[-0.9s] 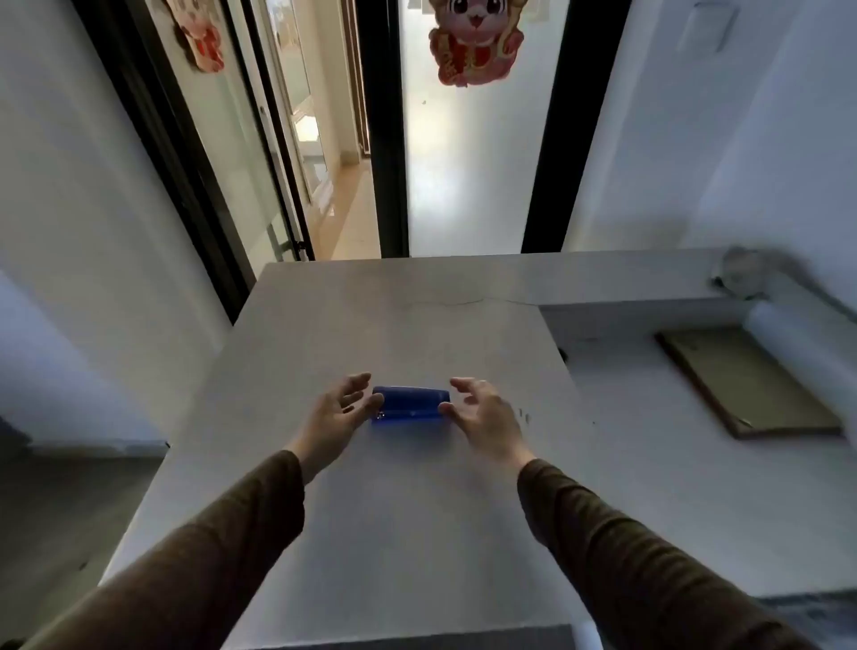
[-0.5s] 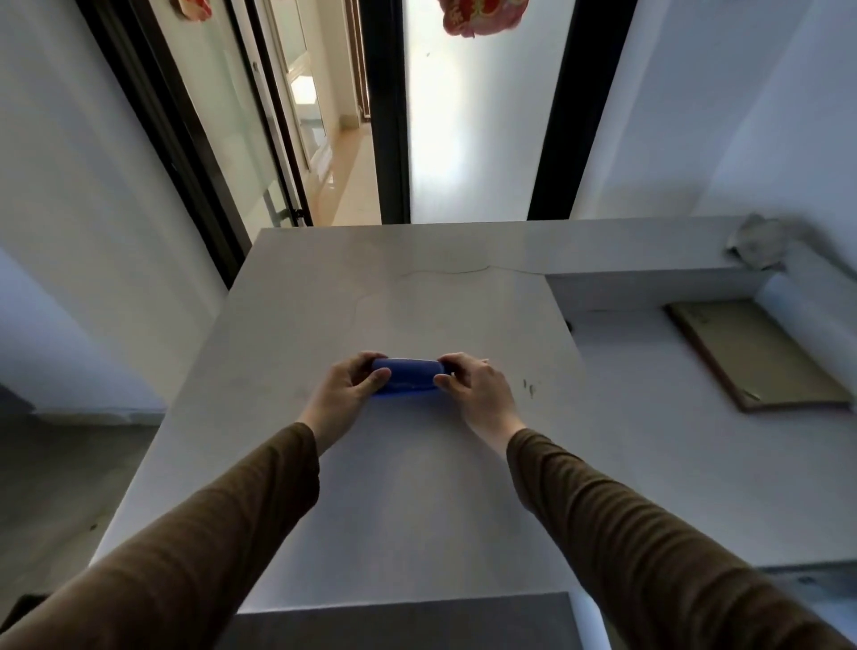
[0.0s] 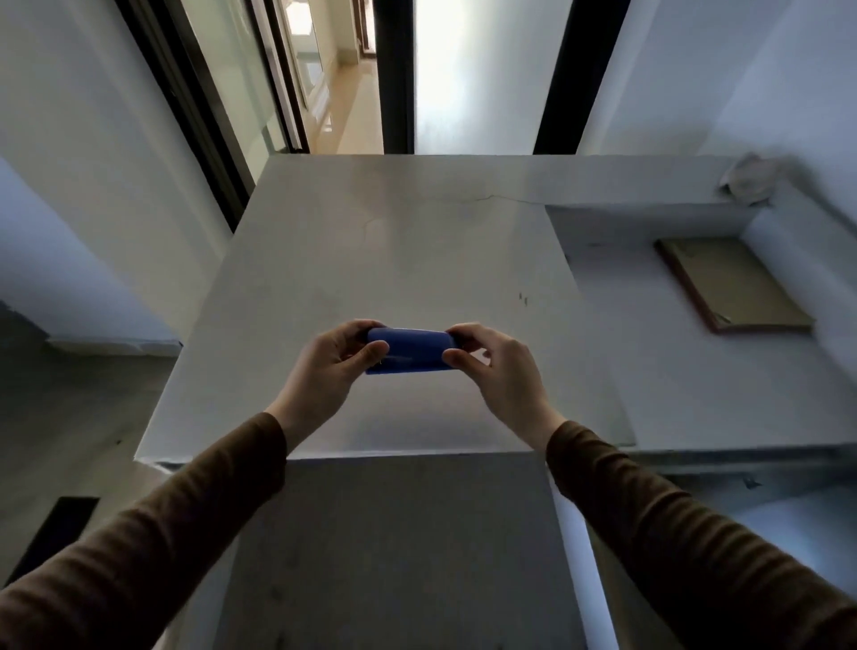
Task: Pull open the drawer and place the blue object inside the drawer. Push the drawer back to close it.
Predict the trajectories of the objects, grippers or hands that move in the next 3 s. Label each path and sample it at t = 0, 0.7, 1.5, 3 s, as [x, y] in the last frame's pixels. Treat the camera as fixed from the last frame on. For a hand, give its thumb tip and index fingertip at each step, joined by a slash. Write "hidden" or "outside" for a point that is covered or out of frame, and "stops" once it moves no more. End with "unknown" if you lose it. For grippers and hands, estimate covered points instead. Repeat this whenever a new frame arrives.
small blue plastic object: [411, 350] [414, 506] [410, 492] hidden
white wooden drawer: [398, 556] [398, 556] [398, 556] [392, 530]
left hand: [386, 346]/[393, 334] [386, 508]/[394, 490] [387, 495]/[393, 479] [349, 592]/[376, 475]
right hand: [444, 352]/[447, 335] [442, 511]/[440, 491] [436, 498]/[437, 480] [470, 593]/[457, 463]

